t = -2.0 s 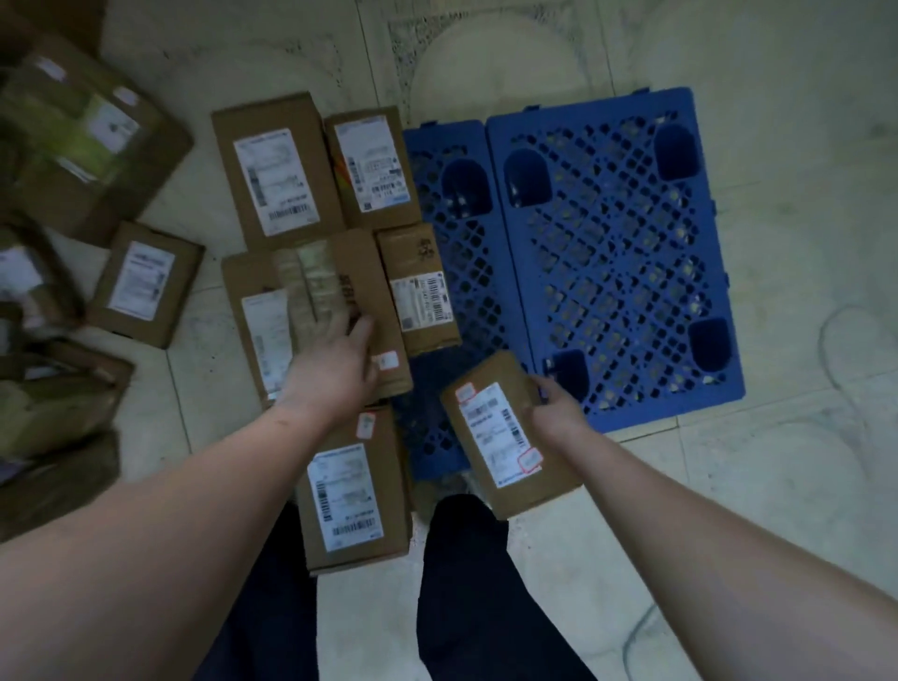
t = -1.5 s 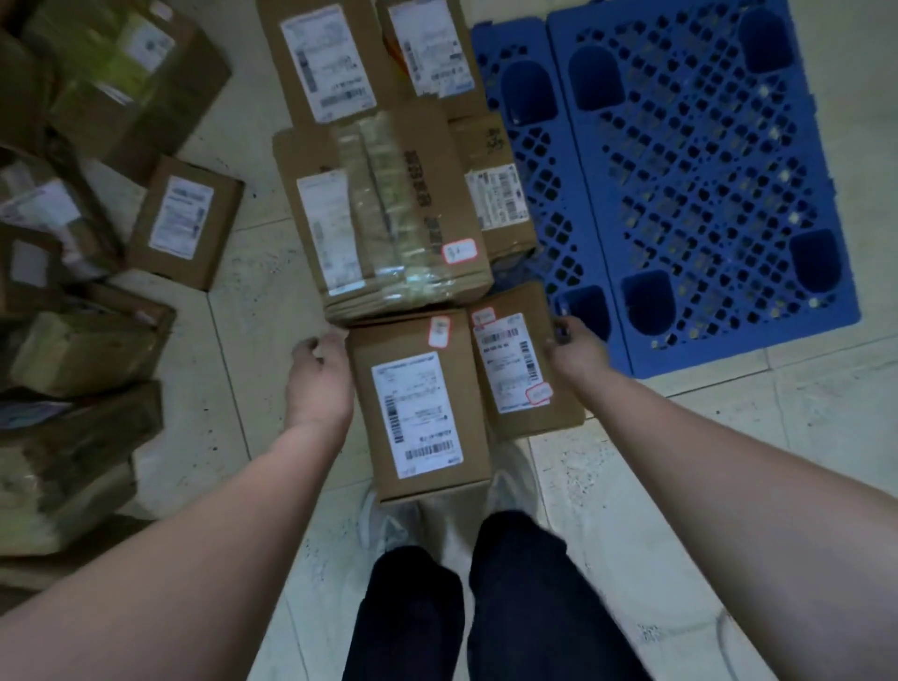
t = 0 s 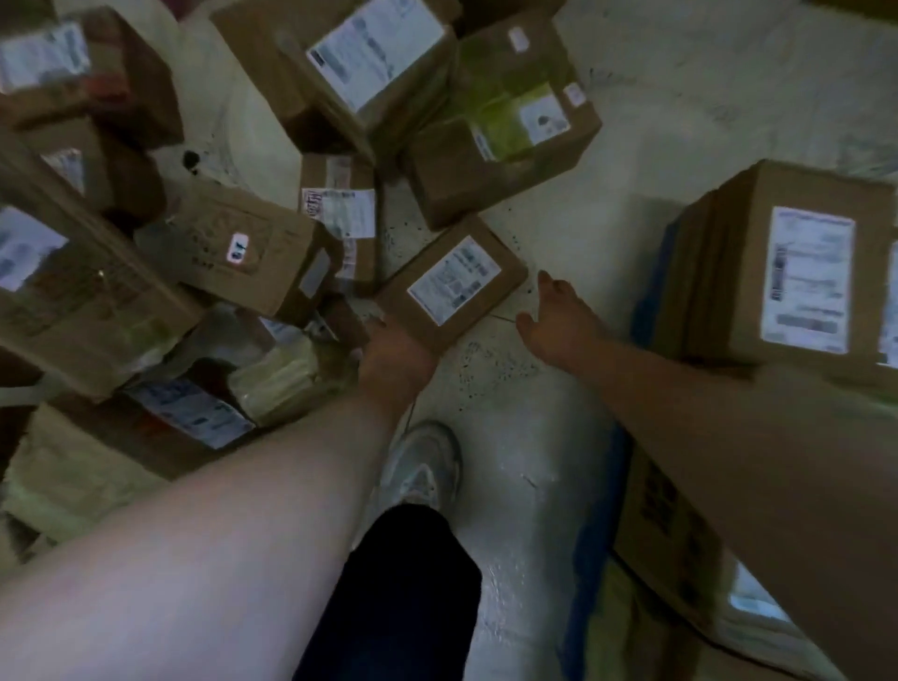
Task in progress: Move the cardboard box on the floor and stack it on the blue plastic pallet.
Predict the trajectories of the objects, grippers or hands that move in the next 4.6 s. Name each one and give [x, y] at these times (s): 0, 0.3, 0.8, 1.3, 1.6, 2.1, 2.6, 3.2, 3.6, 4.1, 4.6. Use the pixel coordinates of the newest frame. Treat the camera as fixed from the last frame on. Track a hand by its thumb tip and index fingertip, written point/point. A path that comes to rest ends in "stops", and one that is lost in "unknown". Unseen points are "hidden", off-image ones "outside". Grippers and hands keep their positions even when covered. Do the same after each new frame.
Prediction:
flat cardboard box with white label: [452, 282] [454, 285] [527, 264] outside outside outside outside stops
flat cardboard mailer box with white label: hidden hidden hidden hidden hidden [137, 556] [137, 556] [137, 556] [137, 556] [137, 556] [104, 636]
left hand: [422, 346]/[396, 334] [415, 298]/[384, 299] [457, 285]/[445, 297] outside outside outside outside outside outside outside outside
right hand: [519, 308]/[548, 268] [489, 277]/[523, 255] [664, 158]/[651, 201] outside outside outside outside outside [120, 657]/[140, 583] [143, 642]/[168, 602] outside

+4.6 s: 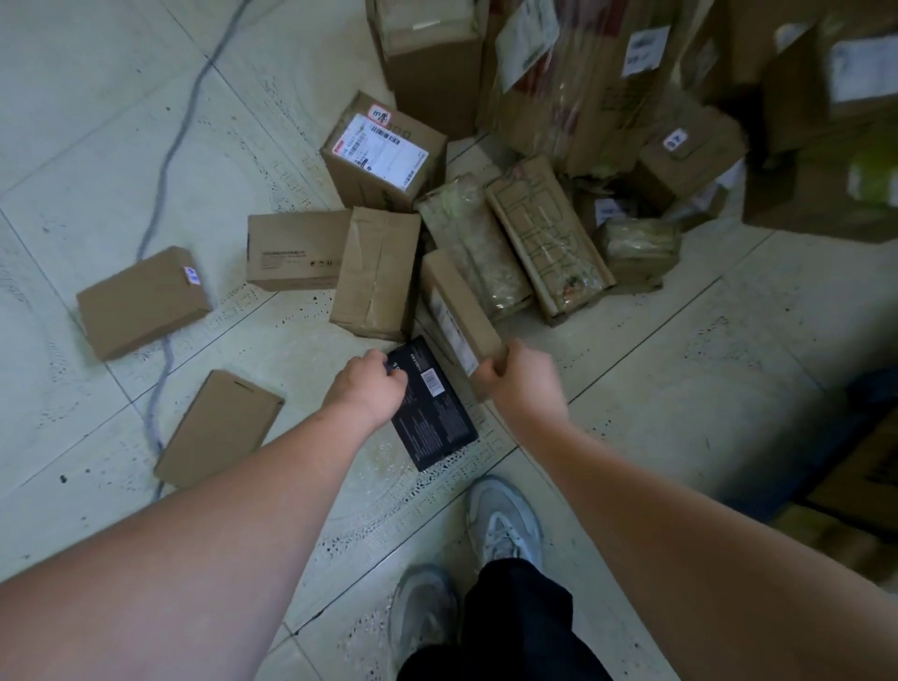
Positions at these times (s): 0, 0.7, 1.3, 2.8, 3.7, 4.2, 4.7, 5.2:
flat cardboard mailer box with white label: [460, 320] outside outside hidden outside hidden hidden hidden
flat black box: [428, 403] [428, 403] [428, 403] [418, 403] outside outside outside outside
left hand: [397, 367]/[385, 359] outside outside [402, 412]/[396, 420] outside outside outside outside
right hand: [490, 363]/[497, 370] outside outside [426, 378]/[457, 364] outside outside outside outside/[756, 632]

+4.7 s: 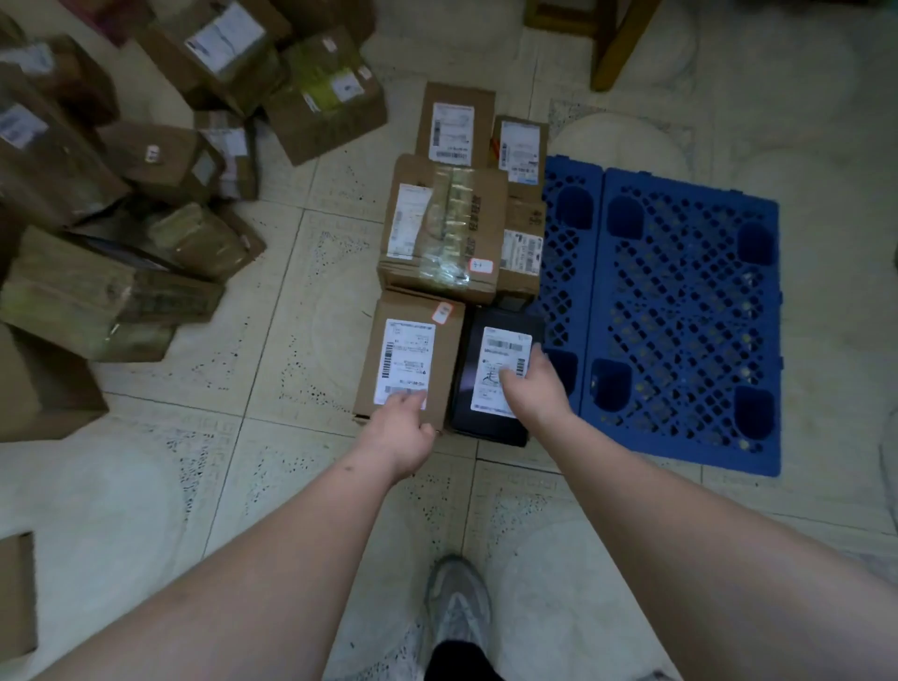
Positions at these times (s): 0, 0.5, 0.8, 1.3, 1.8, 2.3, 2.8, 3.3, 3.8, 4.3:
flat cardboard mailer box with plain underside: [15, 595] [15, 595] [15, 595] outside outside hidden hidden hidden hidden outside
left hand: [425, 417]/[420, 384] outside outside outside outside unknown
right hand: [501, 362]/[529, 343] outside outside outside outside unknown

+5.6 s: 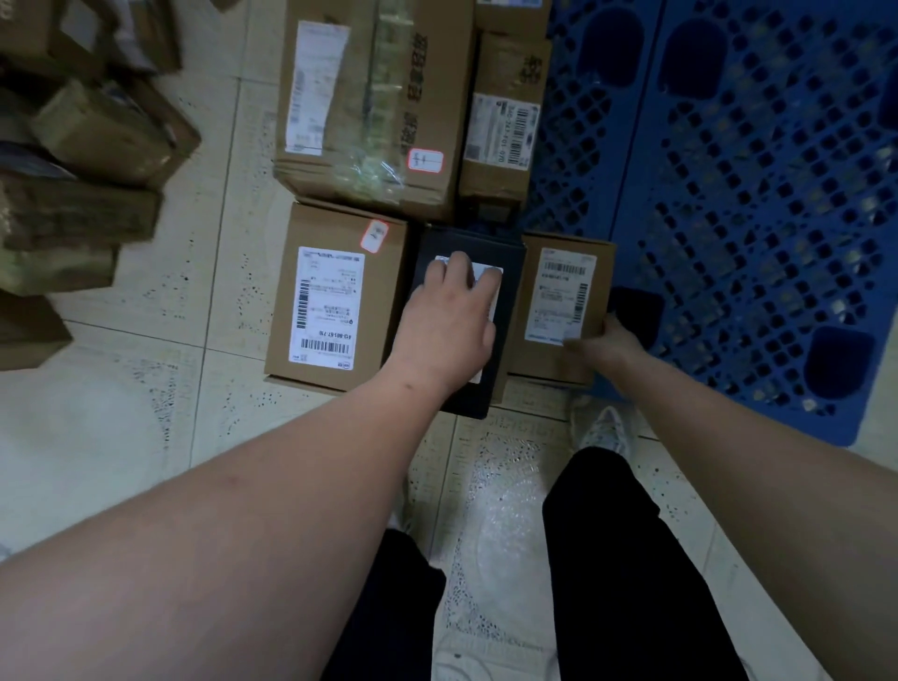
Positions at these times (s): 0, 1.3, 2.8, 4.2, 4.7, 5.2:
printed cardboard box marked 9817: [77, 211] [77, 211] outside [734, 71] [614, 162] [626, 155]
left hand: [477, 318]/[486, 270] outside outside [580, 80]/[577, 46] [555, 167]/[548, 120] [522, 129]/[516, 93]
right hand: [561, 339]/[591, 318] outside outside [882, 36]/[894, 87] [700, 169]/[689, 184] [661, 190]/[664, 205]

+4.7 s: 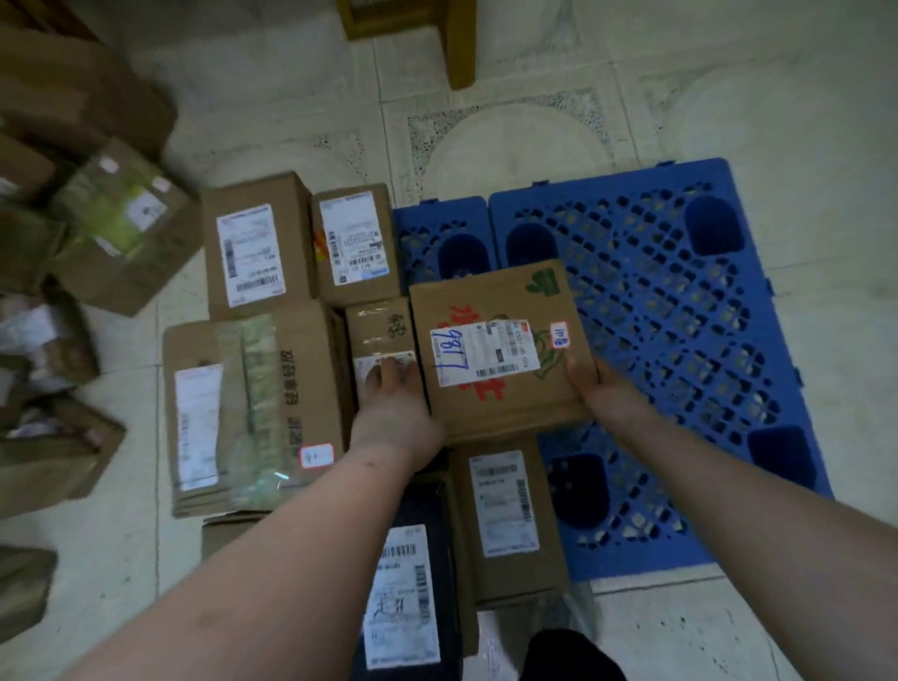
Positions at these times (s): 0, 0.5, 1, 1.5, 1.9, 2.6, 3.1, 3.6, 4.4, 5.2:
large cardboard box with red stripes: outside outside outside outside outside outside outside outside [579, 55] [515, 77]
left hand: [441, 405]/[423, 362] [392, 408]/[381, 367] [427, 429]/[421, 414] [81, 354]/[88, 336] outside outside outside outside outside/[385, 121] [395, 50]/[392, 77]
right hand: [568, 357]/[569, 359] [544, 384]/[554, 388] [570, 401]/[579, 397] [209, 171]/[270, 142] outside outside outside outside outside/[707, 105] [643, 82]/[640, 103]

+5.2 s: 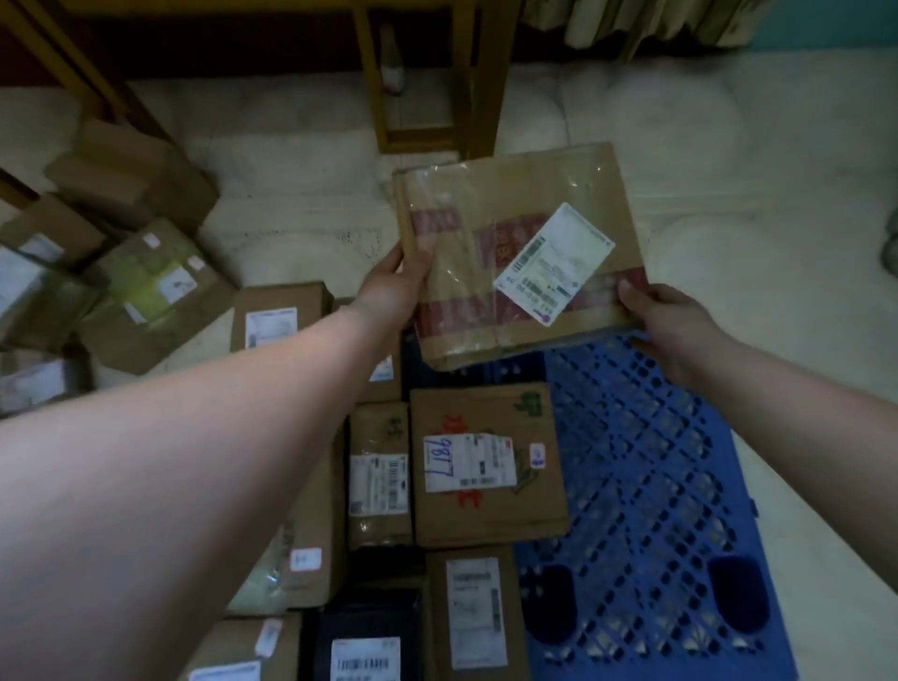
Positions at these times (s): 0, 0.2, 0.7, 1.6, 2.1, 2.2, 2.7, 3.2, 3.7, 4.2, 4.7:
large cardboard box with red stripes: [519, 256] [506, 291] [485, 317] stops
left hand: [428, 240]/[422, 246] [430, 304]/[417, 287] [429, 357]/[417, 346] unknown
right hand: [618, 280]/[616, 288] [590, 341]/[589, 327] [561, 356]/[557, 345] unknown

